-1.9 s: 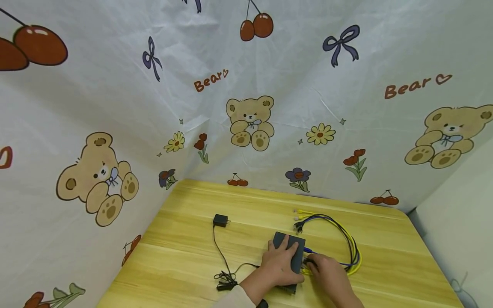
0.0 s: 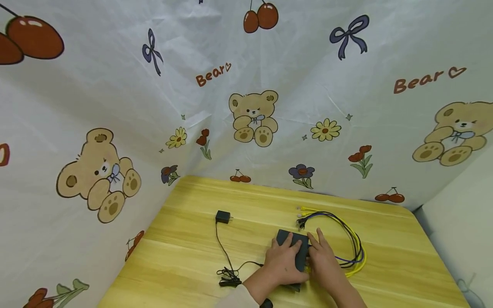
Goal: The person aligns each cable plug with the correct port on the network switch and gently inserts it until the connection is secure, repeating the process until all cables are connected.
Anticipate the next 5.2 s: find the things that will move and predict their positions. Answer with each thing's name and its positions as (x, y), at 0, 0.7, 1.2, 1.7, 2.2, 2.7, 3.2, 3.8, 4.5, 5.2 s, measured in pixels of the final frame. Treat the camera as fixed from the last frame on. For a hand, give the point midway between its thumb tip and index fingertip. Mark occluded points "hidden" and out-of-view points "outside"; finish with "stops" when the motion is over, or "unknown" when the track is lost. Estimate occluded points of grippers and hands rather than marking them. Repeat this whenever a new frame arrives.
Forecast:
left hand: (311, 258) (309, 269) stops
right hand: (310, 260) (313, 258) (312, 263) (316, 269) (319, 270) (317, 275) (317, 281) (315, 282) (315, 273) (314, 272)

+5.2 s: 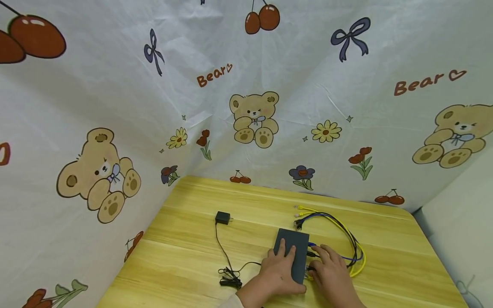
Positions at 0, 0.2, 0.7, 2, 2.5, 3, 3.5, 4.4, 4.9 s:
right hand: (314, 274) (314, 275) (310, 274) (312, 286) (317, 290) (317, 280) (316, 280) (311, 284) (309, 282)

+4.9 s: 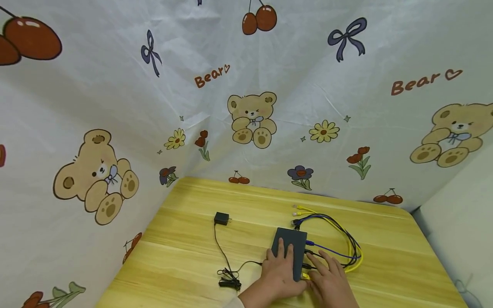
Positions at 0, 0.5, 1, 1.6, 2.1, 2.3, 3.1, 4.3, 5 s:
yellow network cable: (362, 255) (362, 255) (362, 255) (362, 255) (351, 246) (349, 244) (346, 242) (344, 236) (338, 234)
right hand: (307, 282) (310, 284) (310, 281) (311, 297) (314, 300) (311, 300) (312, 283) stops

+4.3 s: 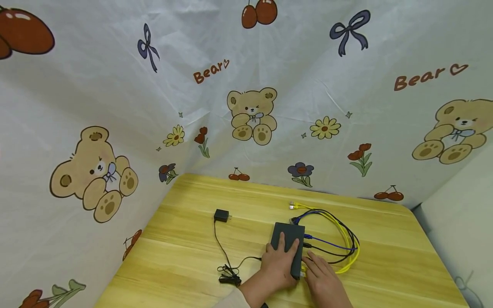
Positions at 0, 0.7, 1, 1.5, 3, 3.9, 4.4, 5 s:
yellow network cable: (346, 239) (340, 234) (339, 234) (336, 232) (338, 234) (341, 236) (337, 232) (337, 233)

